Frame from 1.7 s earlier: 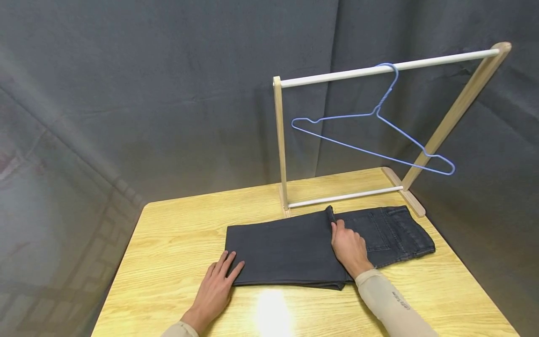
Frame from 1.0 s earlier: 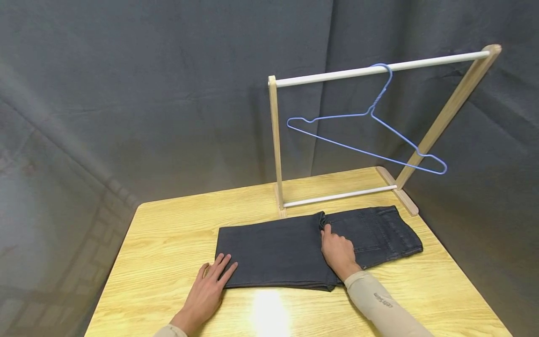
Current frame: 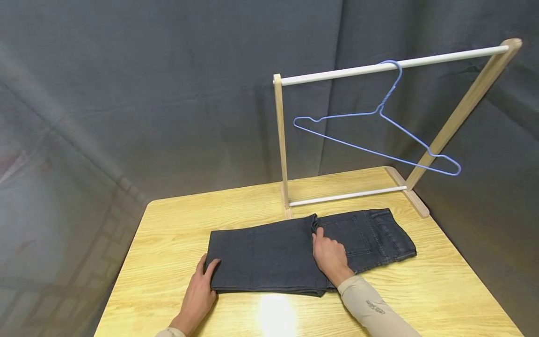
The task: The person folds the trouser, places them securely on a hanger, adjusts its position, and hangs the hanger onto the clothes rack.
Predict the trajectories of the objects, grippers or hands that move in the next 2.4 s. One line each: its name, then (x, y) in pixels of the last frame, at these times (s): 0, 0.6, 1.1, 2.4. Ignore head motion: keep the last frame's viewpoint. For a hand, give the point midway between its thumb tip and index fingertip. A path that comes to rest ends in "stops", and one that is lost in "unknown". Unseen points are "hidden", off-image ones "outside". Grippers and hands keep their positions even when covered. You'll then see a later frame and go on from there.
left hand: (215, 277) (219, 278) (231, 276) (224, 271)
right hand: (321, 238) (328, 230) (353, 225) (350, 238)

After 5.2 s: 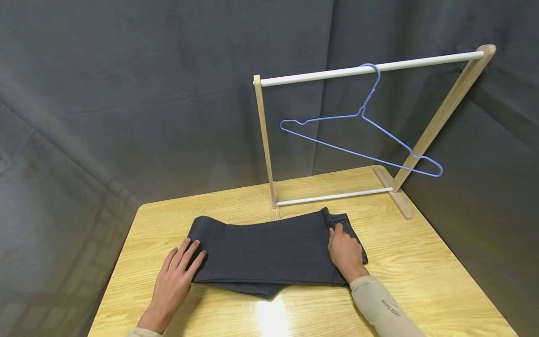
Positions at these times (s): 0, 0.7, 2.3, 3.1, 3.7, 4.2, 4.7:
dark gray trousers: (274, 252) (264, 259) (269, 256) (286, 245) (290, 250) stops
left hand: (196, 260) (182, 284) (189, 266) (206, 254) (255, 248) (247, 254) (245, 252)
right hand: (339, 233) (323, 237) (337, 241) (355, 218) (265, 243) (271, 257) (323, 234)

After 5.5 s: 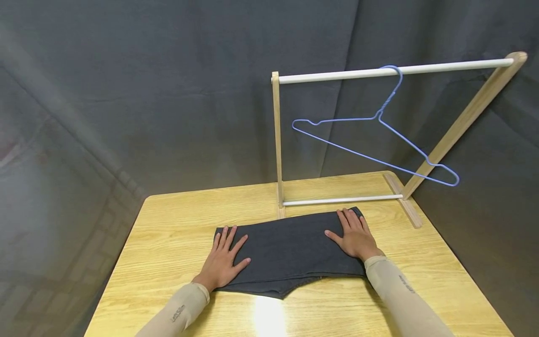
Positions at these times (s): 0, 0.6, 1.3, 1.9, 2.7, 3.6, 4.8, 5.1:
left hand: (250, 251) (251, 249) (238, 240) (265, 250) (265, 255) (245, 246) stops
right hand: (337, 223) (337, 223) (339, 224) (339, 223) (338, 223) (273, 248) (332, 232) (338, 218)

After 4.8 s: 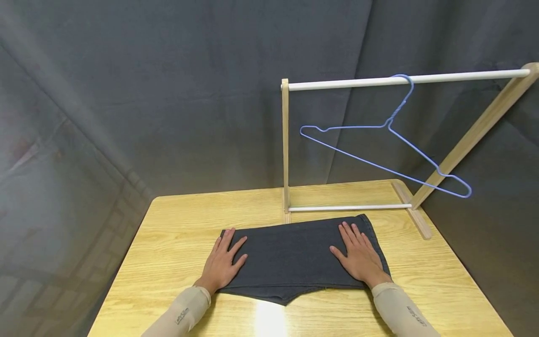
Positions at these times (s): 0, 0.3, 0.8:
right hand: (338, 239) (344, 225) (386, 146)

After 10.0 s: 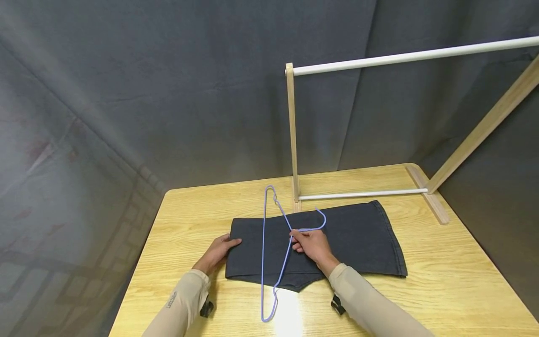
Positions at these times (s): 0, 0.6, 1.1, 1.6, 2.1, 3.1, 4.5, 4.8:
dark gray trousers: (314, 245) (314, 245) (313, 245) (319, 245) (325, 245) stops
left hand: (243, 242) (243, 241) (242, 241) (256, 238) (278, 245) (286, 237) (283, 242) (285, 236)

